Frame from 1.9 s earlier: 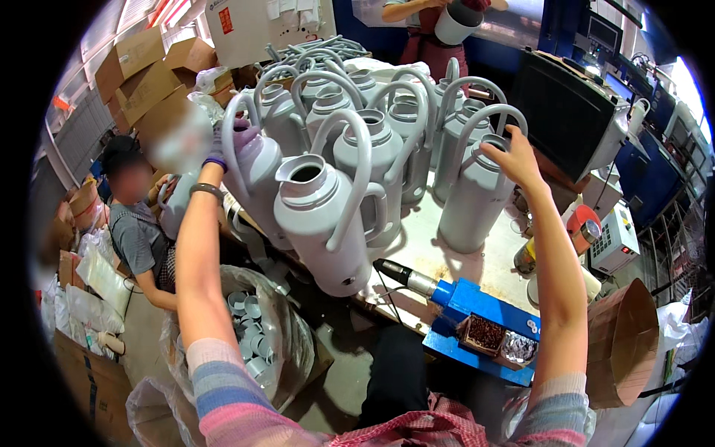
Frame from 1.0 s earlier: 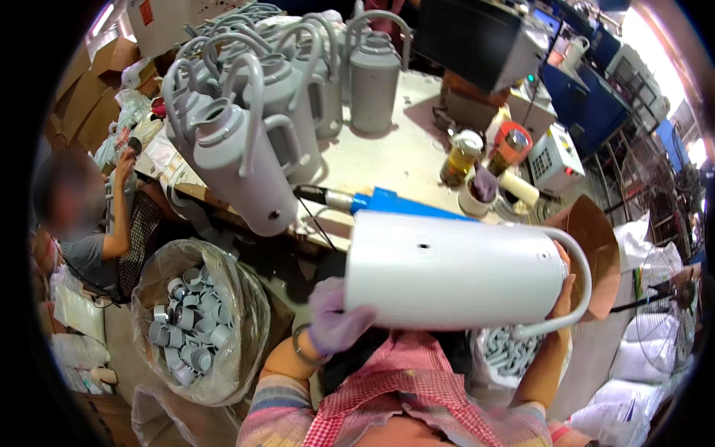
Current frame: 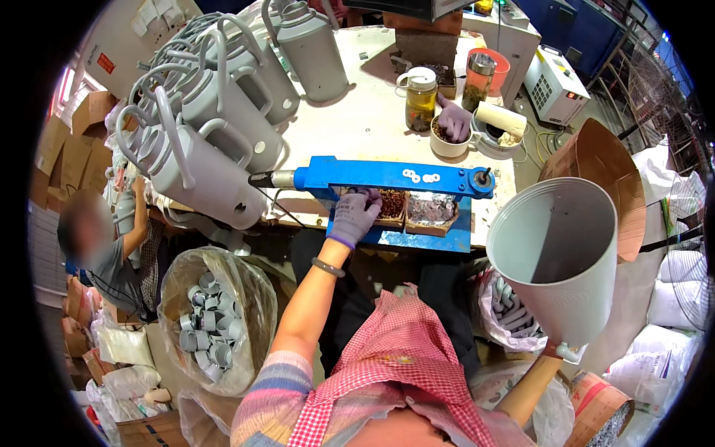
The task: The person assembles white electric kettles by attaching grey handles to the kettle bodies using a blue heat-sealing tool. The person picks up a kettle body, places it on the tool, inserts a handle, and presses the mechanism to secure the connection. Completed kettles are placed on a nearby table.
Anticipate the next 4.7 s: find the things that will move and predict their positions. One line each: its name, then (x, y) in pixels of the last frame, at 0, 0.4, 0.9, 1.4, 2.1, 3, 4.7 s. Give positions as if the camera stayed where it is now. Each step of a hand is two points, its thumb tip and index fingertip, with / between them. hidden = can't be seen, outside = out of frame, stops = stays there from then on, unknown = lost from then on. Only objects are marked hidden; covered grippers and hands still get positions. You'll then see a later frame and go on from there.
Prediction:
grey kettle body with carrying loop: (555, 259) (544, 261) (533, 266) (525, 271) hidden (526, 268) (428, 173)
left hand: (379, 204)/(375, 199) (374, 204)/(369, 204) (473, 170)/(477, 161) (472, 169)/(482, 161) (433, 192)/(441, 172) (483, 179)/(485, 164) (331, 180)/(338, 180)
right hand: (591, 317)/(590, 305) (589, 315)/(590, 306) (584, 323)/(586, 315) (577, 325)/(581, 320) unknown

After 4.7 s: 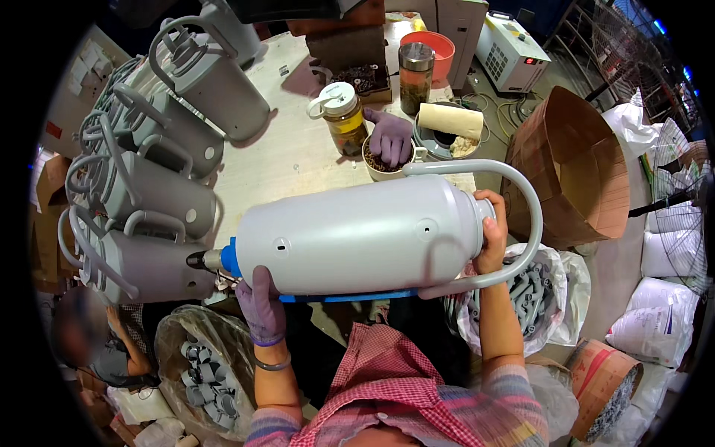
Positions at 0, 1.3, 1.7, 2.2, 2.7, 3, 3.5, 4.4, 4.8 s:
grey kettle body with carrying loop: (360, 237) (365, 240) (354, 235) (347, 226) (350, 224) (362, 233) (357, 250) (350, 249) (347, 249)
grey curved side handle: hidden hidden hidden (498, 286) (534, 333) (570, 291) (337, 153) (338, 166) (330, 203)
left hand: (255, 270)/(266, 258) (264, 275)/(267, 270) (255, 267)/(256, 248) (249, 260)/(252, 243) (253, 257)/(255, 238) (268, 258)/(266, 239) (289, 260)/(286, 246) (295, 263)/(289, 251) (297, 264)/(293, 251)
right hand: (487, 221)/(476, 197) (482, 235)/(474, 203) (495, 296)/(498, 299) (490, 298)/(493, 293) (520, 333)/(529, 322) (557, 308)/(563, 297) (373, 172)/(389, 194) (373, 194)/(400, 214) (340, 220)/(384, 221)

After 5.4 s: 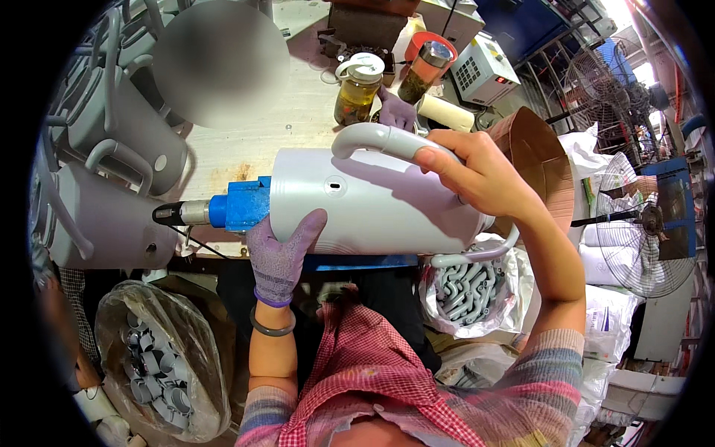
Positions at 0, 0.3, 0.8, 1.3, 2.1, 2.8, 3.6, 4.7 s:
grey kettle body with carrying loop: (374, 203) (364, 203) (364, 206) (366, 211) (369, 206) (379, 213) (485, 273) (484, 251)
grey curved side handle: (393, 141) (392, 131) (398, 123) (406, 110) (392, 119) (366, 145) (552, 270) (532, 251)
left hand: (320, 213)/(307, 199) (323, 217)/(312, 204) (327, 210)/(312, 199) (328, 207)/(319, 196) (321, 208)/(314, 195) (298, 216)/(291, 201) (317, 217)/(309, 213) (448, 207)/(449, 174)
right hand: (418, 152)/(429, 169) (425, 147)/(435, 170) (428, 135)/(437, 161) (436, 122)/(439, 149) (425, 134)/(432, 157) (358, 169)/(374, 139) (551, 255)/(543, 253) (527, 252)/(528, 244)

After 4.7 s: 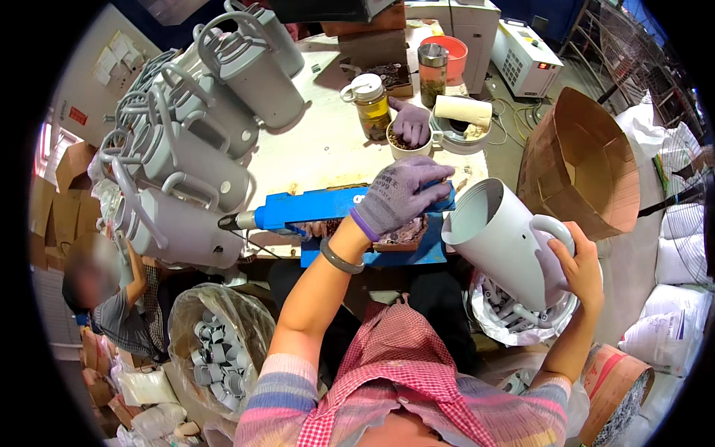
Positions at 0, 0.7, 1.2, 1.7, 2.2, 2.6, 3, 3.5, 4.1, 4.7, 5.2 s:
grey kettle body with carrying loop: (505, 244) (499, 254) (510, 249) (504, 223) (468, 194) (454, 184) (466, 200) (461, 197) (463, 202) (499, 278) (441, 342)
grey curved side handle: (561, 240) (561, 249) (560, 246) (527, 179) (469, 147) (469, 155) (467, 166) (467, 173) (464, 172) (587, 295) (481, 279)
left hand: (444, 198)/(442, 165) (351, 221)/(349, 209) (435, 188)/(438, 177) (412, 200)/(410, 180) (415, 197)/(419, 206) (423, 202)/(419, 218) (422, 200)/(424, 207) (426, 201)/(430, 206) (426, 198)/(431, 203) (403, 298)/(416, 285) (378, 278)/(413, 288)
right hand: (553, 242)/(556, 232) (553, 249)/(554, 240) (552, 248)/(555, 239) (530, 180)/(535, 184) (457, 146)/(484, 151) (457, 151)/(487, 156) (454, 157)/(481, 166) (457, 173)/(487, 175) (451, 170)/(486, 172) (600, 285)/(581, 289) (510, 410)/(510, 410)

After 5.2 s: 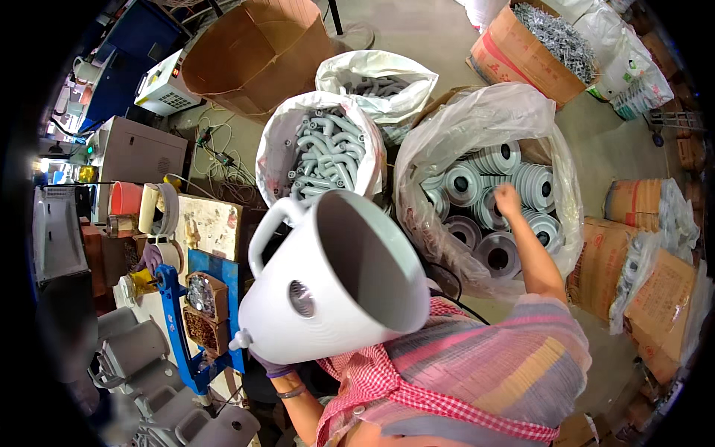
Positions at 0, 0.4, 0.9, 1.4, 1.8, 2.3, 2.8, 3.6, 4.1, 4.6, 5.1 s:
grey kettle body with carrying loop: (330, 279) (281, 270) (291, 301) (289, 299) (298, 298) (316, 346) (327, 360) outside outside outside outside
grey curved side handle: (266, 229) (215, 246) (220, 282) (222, 277) (240, 263) hidden hidden (275, 434) (228, 439) outside (192, 417)
round grey base cap: (497, 208) (497, 208) (493, 204) (508, 195) (290, 236) (251, 345) (257, 366) (263, 420) (266, 436) (265, 441) (245, 416)
grey kettle with side handle: (223, 430) (223, 430) (223, 430) (223, 430) (223, 430) (223, 430) (223, 430) (223, 430) (223, 430) outside (178, 429)
grey kettle with side handle: (179, 421) (179, 421) (179, 421) (179, 421) (179, 421) (179, 421) (179, 421) (179, 421) (179, 421) (177, 422) (155, 410)
left hand: (233, 334)/(252, 304) (230, 353)/(235, 327) (239, 380)/(241, 354) (240, 373)/(245, 346) (247, 382)/(248, 362) (292, 430)/(289, 416) (317, 445)/(314, 431) outside outside outside outside
right hand: (486, 186)/(488, 184) (487, 213)/(495, 204) (478, 221)/(499, 203) (502, 191)/(512, 192) (335, 278)/(303, 222) (316, 381)/(249, 353) (299, 404)/(244, 397) (257, 410)/(259, 400) (179, 424)/(162, 394) (221, 446)/(189, 425) (119, 400)/(109, 386)

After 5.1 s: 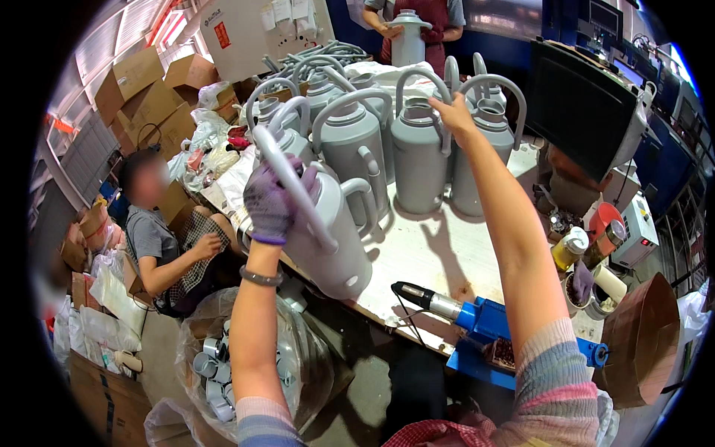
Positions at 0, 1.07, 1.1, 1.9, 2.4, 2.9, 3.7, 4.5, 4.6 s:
grey curved side handle: (363, 199) (335, 181) stops
round grey base cap: (349, 285) (340, 260) stops
grey kettle body with carrying loop: (420, 156) (542, 370) (548, 379) (623, 399) (604, 399) (602, 395) (598, 395) (587, 403) (585, 404)
left hand: (314, 172)/(296, 165) (462, 416)/(464, 404) (471, 426)/(475, 412) (500, 346)/(502, 340) (602, 346)/(603, 338) (600, 345)/(598, 339) (560, 351)/(568, 332) (599, 350)/(606, 341) (601, 352)/(607, 343)
right hand: (433, 96)/(450, 92) (656, 400)/(647, 363) (654, 410)/(648, 375) unknown

